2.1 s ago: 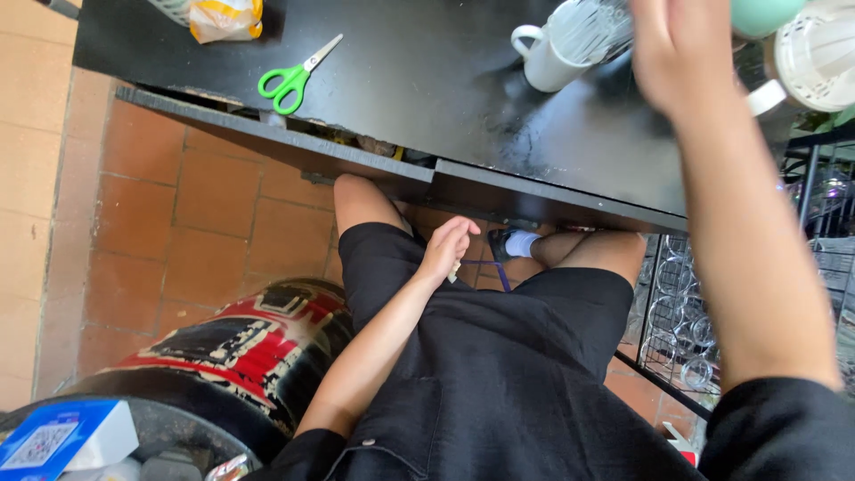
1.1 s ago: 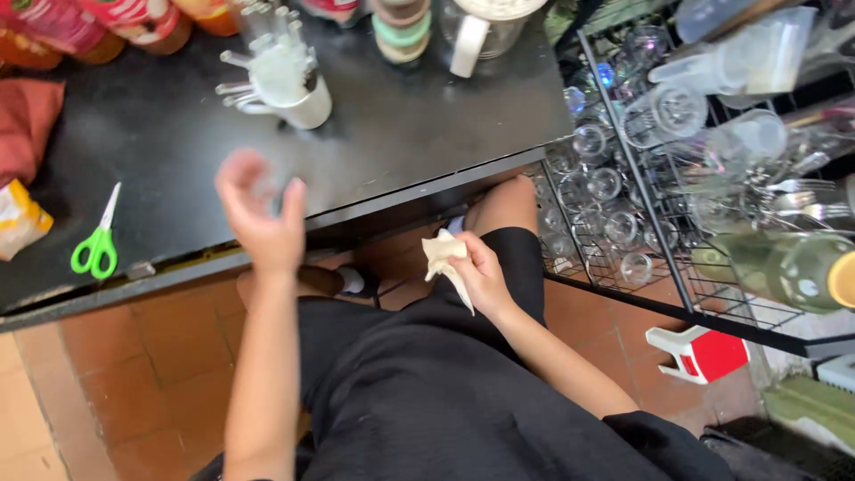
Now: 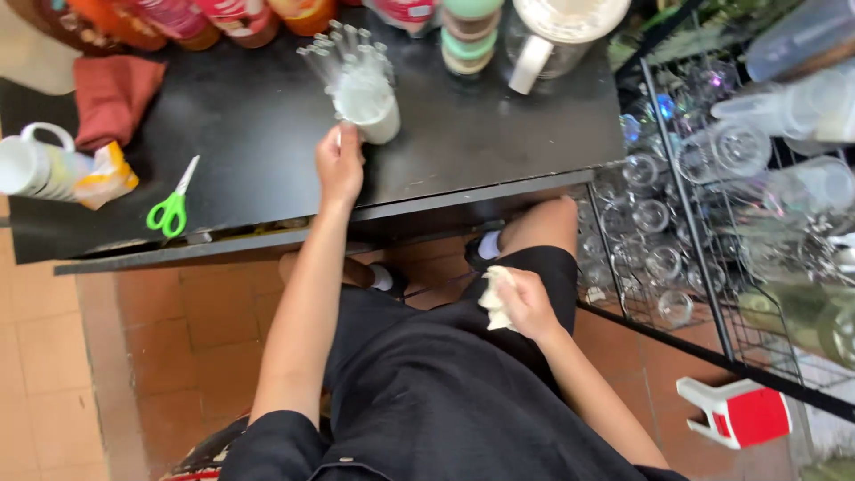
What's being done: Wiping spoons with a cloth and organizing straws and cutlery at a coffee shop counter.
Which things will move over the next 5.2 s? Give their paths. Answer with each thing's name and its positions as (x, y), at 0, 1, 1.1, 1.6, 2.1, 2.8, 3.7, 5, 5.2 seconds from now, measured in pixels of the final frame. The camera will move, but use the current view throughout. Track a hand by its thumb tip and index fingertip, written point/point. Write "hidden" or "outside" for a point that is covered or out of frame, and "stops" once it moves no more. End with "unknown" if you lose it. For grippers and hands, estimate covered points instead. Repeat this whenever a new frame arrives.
white mug of clear straws: (366, 104) (515, 268) (537, 260) (624, 170) (703, 87) (672, 103) (714, 110) stops
cream cloth: (497, 298) hidden hidden hidden hidden hidden hidden hidden outside
left hand: (354, 125)/(359, 142) (475, 250)/(466, 272) (493, 241)/(490, 261) (551, 286)/(561, 249) (553, 326)/(572, 304) (551, 323)/(566, 305) (559, 331)/(573, 321) (622, 319)/(637, 305) (674, 301)/(697, 281)
right hand: (494, 282)/(494, 292) (501, 301)/(505, 245) (524, 293)/(537, 235) unknown

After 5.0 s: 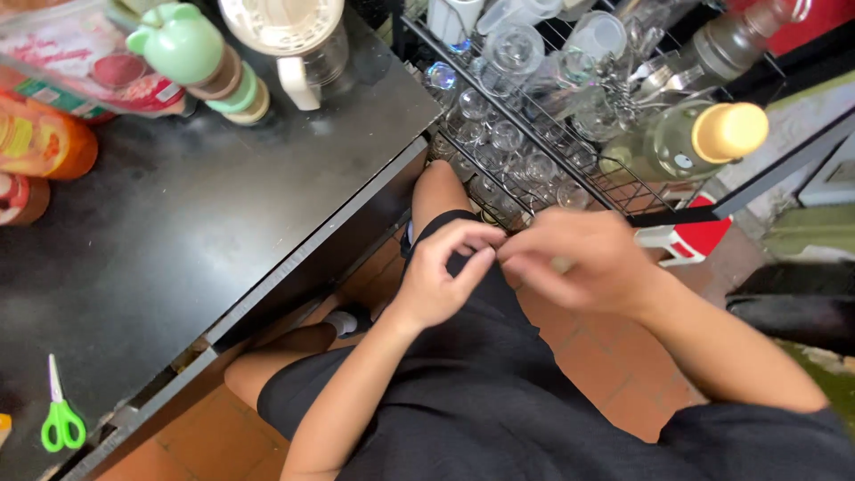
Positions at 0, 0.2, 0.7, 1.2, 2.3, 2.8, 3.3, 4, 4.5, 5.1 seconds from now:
glass holder of cutlery: (617, 104) (617, 104) (617, 104) (612, 84) (601, 94) (614, 91) (534, 156) (199, 267) (127, 298) (104, 312)
green bottle with yellow cap: (675, 144) (675, 144) (675, 144) (705, 117) (705, 108) (710, 118) (726, 137) (742, 136) (735, 141) (676, 191)
left hand: (491, 256)/(496, 234) (521, 207)/(523, 178) (574, 139)/(570, 99) (585, 145)/(565, 109) (573, 126)/(576, 126) (589, 143)/(600, 136) (511, 218)/(497, 210) (251, 282)/(228, 288) (161, 320)/(155, 321) (137, 327)/(126, 330)
right hand: (522, 261)/(515, 251) (670, 183)/(721, 178) (632, 161)/(757, 43) (687, 137)/(762, 85) (689, 134)/(759, 80) (699, 142)/(764, 91) (723, 146)/(797, 90) (756, 95)/(751, 88) (756, 118)/(836, 72) (496, 249)/(509, 217)

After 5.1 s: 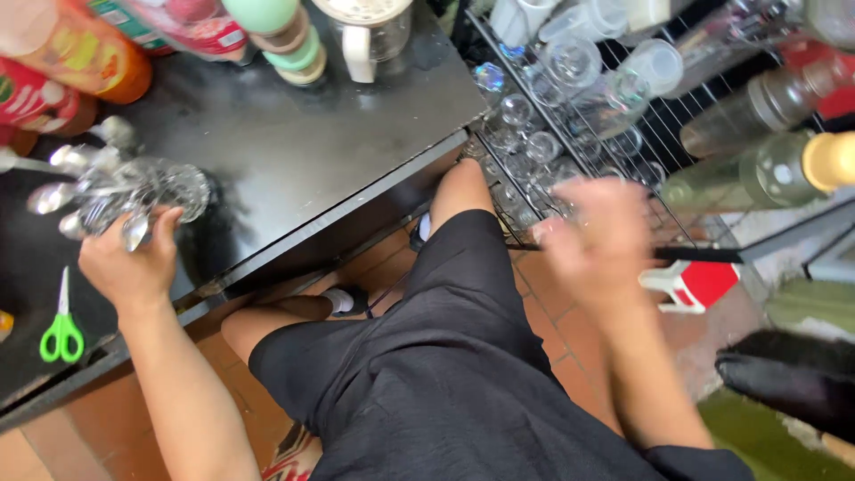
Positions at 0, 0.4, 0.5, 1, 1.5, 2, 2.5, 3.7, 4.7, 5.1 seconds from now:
cream cloth: hidden (415, 302) (402, 297) (379, 292) (362, 282) (409, 268) (416, 275) (417, 304) (409, 263) (409, 259)
glass holder of cutlery: (154, 191) (134, 195) (151, 223) stops
long metal spoon: hidden hidden hidden hidden hidden hidden hidden hidden (85, 302) (138, 373)
left hand: (174, 218)/(163, 218) (166, 228)/(128, 220) (165, 246)/(119, 234) (370, 303)/(362, 291) (351, 294)/(349, 288) (377, 258)/(378, 253) (377, 262)/(376, 261) (380, 282)/(391, 279) (98, 292)/(81, 286) (120, 372)/(120, 381)
right hand: (546, 224)/(570, 194) (392, 313)/(381, 286) (385, 306)/(373, 288) (364, 292)/(357, 252) (377, 269)/(367, 250) (440, 297)/(432, 278) (442, 303)/(444, 285) (456, 296)/(448, 299) (411, 258)/(401, 257) (410, 260)/(402, 253)

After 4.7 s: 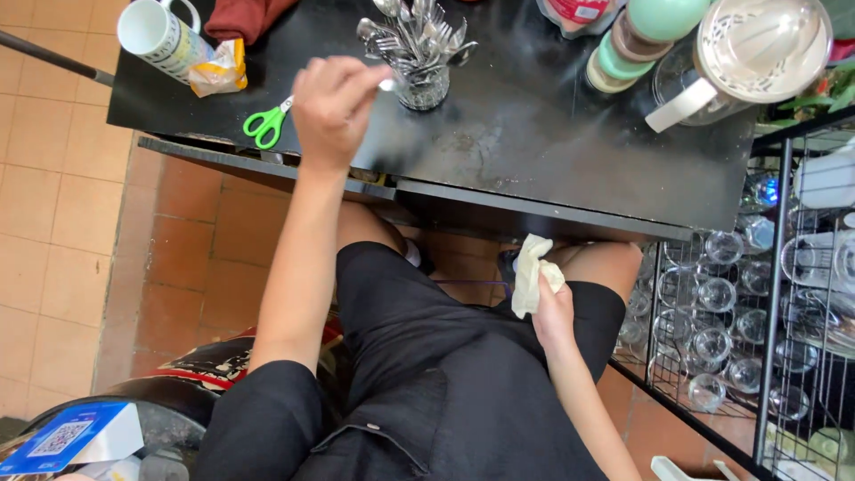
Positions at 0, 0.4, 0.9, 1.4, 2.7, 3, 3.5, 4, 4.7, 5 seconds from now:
cream cloth: (533, 274) (533, 271) (481, 267) (472, 270) (491, 270) (514, 261) (518, 261) (526, 261) (539, 258) (548, 254)
long metal spoon: (367, 87) (374, 172) (468, 252) (447, 240) (480, 255) (491, 275) (492, 271) (497, 270) (507, 252) (509, 251)
left hand: (376, 87)/(384, 74) (364, 160)/(360, 166) (473, 254)/(470, 252) (448, 232)/(446, 234) (483, 257)/(482, 252) (491, 277)/(488, 289) (491, 274)/(490, 295) (496, 274)/(489, 298) (494, 276)/(500, 285) (492, 272)/(491, 288)
right hand: (540, 272)/(529, 264) (534, 273)/(531, 261) (488, 272)/(480, 268) (484, 278)/(476, 271) (492, 269)/(483, 265) (511, 258)/(504, 244) (520, 260)/(520, 243) (527, 253)/(528, 245) (538, 249)/(539, 239) (544, 247)/(544, 237)

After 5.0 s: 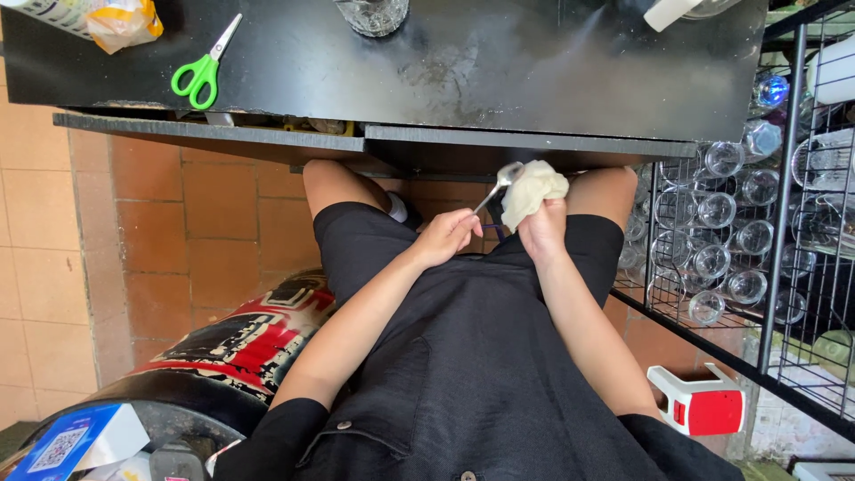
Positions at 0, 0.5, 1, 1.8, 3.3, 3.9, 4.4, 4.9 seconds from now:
cream cloth: (532, 192) (540, 195) (526, 200) (528, 202) (515, 197) (535, 196) (535, 194) (496, 208)
long metal spoon: (490, 195) (495, 212) (487, 207) (491, 209) (479, 209) (489, 206) (486, 208) (503, 186)
right hand: (527, 185)/(526, 174) (529, 183)/(529, 178) (513, 189)/(513, 182) (519, 187)/(523, 177) (503, 199)/(504, 187) (521, 192)/(530, 178) (520, 190)/(526, 181) (492, 203)/(491, 193)

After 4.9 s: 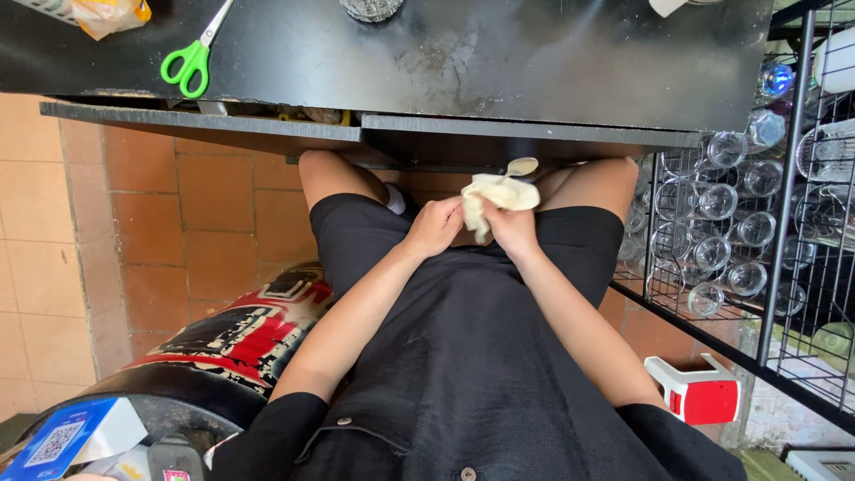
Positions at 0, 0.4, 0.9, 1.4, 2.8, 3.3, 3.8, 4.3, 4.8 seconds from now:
cream cloth: (496, 200) (542, 183) (536, 182) (538, 181) (536, 178) stops
long metal spoon: (504, 178) (493, 196) (488, 196) stops
right hand: (492, 195)/(491, 185) (529, 178)/(532, 163) (524, 178)/(527, 169) (520, 178)/(520, 167) (525, 178)/(535, 168) (525, 176)/(530, 166) (517, 179)/(516, 168) (522, 180)/(527, 168) (513, 180)/(515, 168)

